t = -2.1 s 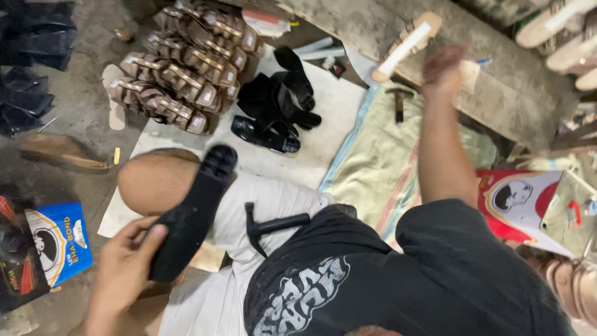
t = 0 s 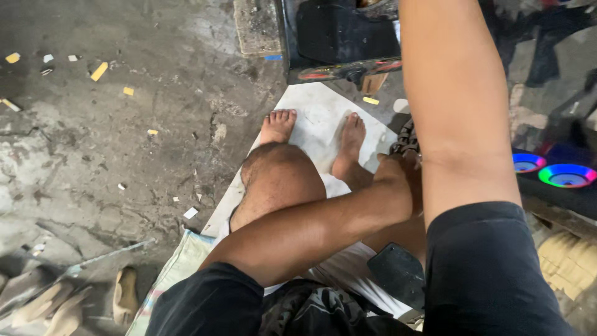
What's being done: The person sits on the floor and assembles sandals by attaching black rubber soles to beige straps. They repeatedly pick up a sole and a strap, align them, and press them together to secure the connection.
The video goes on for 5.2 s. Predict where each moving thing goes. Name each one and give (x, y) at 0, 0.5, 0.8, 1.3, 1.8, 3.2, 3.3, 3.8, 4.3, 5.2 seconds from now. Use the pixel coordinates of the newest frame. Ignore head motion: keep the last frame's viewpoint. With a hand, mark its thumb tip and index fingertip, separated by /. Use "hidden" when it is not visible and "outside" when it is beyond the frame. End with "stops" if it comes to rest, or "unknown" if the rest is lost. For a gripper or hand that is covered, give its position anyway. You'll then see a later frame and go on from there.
black rubber sole: (399, 273) (399, 273) (399, 273) (399, 273) (399, 273) (471, 297) (460, 288) (455, 267) (456, 266) (437, 240)
beige strappy sandal upper: hidden hidden hidden (475, 140) (428, 239) (394, 245) (391, 242) (381, 250) (380, 251) (415, 221)
left hand: (415, 199)/(417, 166) (420, 194)/(416, 150) (432, 170)/(425, 125) (477, 92)/(482, 67) (457, 212)/(465, 186) (384, 221)/(403, 197) (380, 222)/(404, 200) (386, 231)/(415, 211) (393, 234)/(418, 211) (382, 201)/(384, 173)

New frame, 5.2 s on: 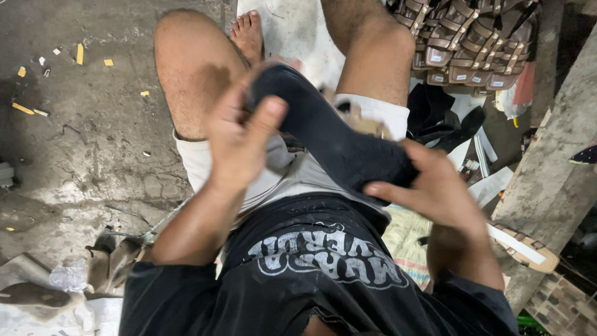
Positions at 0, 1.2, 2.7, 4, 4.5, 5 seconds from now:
black rubber sole: (328, 138) (361, 143) (356, 158) (345, 71) (354, 75) (441, 125)
beige strappy sandal upper: (354, 117) (367, 96) (360, 125) (318, 73) (313, 66) (427, 139)
left hand: (286, 108)/(285, 71) (352, 137)/(340, 122) (339, 131)/(346, 115) (384, 107)/(382, 98) (386, 109)/(377, 94) (438, 155)/(450, 119)
right hand: (373, 178)/(381, 150) (393, 116)/(410, 94) (394, 142)/(423, 121) (385, 111)/(400, 92) (395, 116)/(401, 99) (481, 175)/(485, 139)

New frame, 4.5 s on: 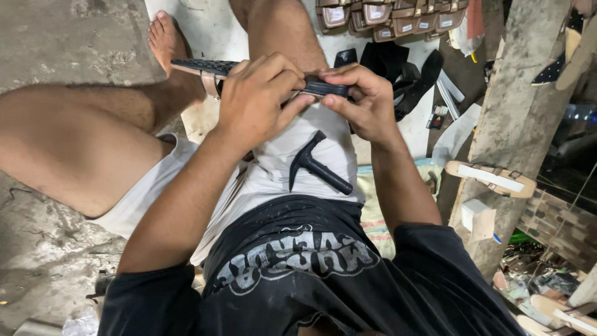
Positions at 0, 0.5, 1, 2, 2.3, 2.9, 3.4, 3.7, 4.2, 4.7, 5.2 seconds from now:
black rubber sole: (266, 77) (343, 125) (311, 142) (260, 133) (258, 142) hidden hidden hidden hidden hidden (258, 175)
beige strappy sandal upper: (219, 80) (343, 141) (299, 180) (260, 146) (258, 154) (259, 72) (235, 85) (237, 98) (241, 125) (239, 143) (235, 175)
black-handled cobbler's hammer: (317, 167) (317, 167) (317, 167) (317, 167) (317, 167) (325, 180) (291, 177) stops
left hand: (312, 102)/(297, 90) (361, 152)/(359, 113) (309, 189)/(296, 153) (264, 154)/(242, 126) (269, 151)/(250, 132) (198, 119)/(213, 102) (242, 126)/(202, 85) (236, 129)/(218, 93) (232, 140)/(226, 112) (212, 120)/(210, 95) (251, 198)/(188, 118)
right hand: (328, 102)/(329, 82) (404, 169)/(401, 126) (321, 199)/(321, 161) (276, 143)/(272, 123) (272, 144)/(274, 135) (290, 149)/(294, 144) (272, 127)/(264, 107) (271, 122)/(267, 120) (273, 145)/(272, 139) (277, 152)/(275, 155) (289, 215)/(273, 178)

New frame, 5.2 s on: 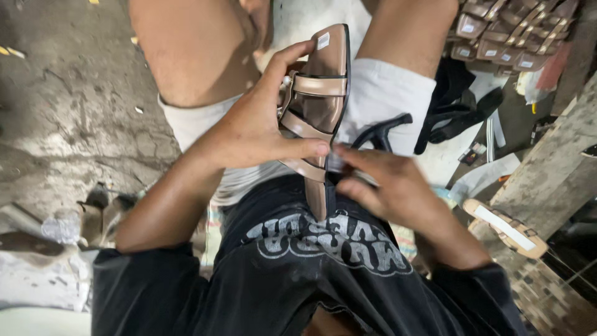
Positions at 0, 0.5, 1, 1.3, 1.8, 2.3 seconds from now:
black rubber sole: (341, 126) (321, 141) (330, 138) stops
beige strappy sandal upper: (317, 117) (304, 132) (314, 134) (316, 133) (313, 134) (309, 130)
black-handled cobbler's hammer: (381, 138) (396, 141) (372, 193) (364, 190) (368, 178) (373, 161)
left hand: (321, 148)/(299, 37) (309, 178)/(304, 85) (315, 187)/(304, 89) (320, 185)/(311, 89) (315, 182)/(312, 97) (314, 165)/(302, 69)
right hand: (340, 183)/(341, 139) (397, 159)/(401, 125) (346, 193)/(351, 183) (335, 188)/(339, 179) (335, 189)/(337, 178) (343, 169)/(344, 157)

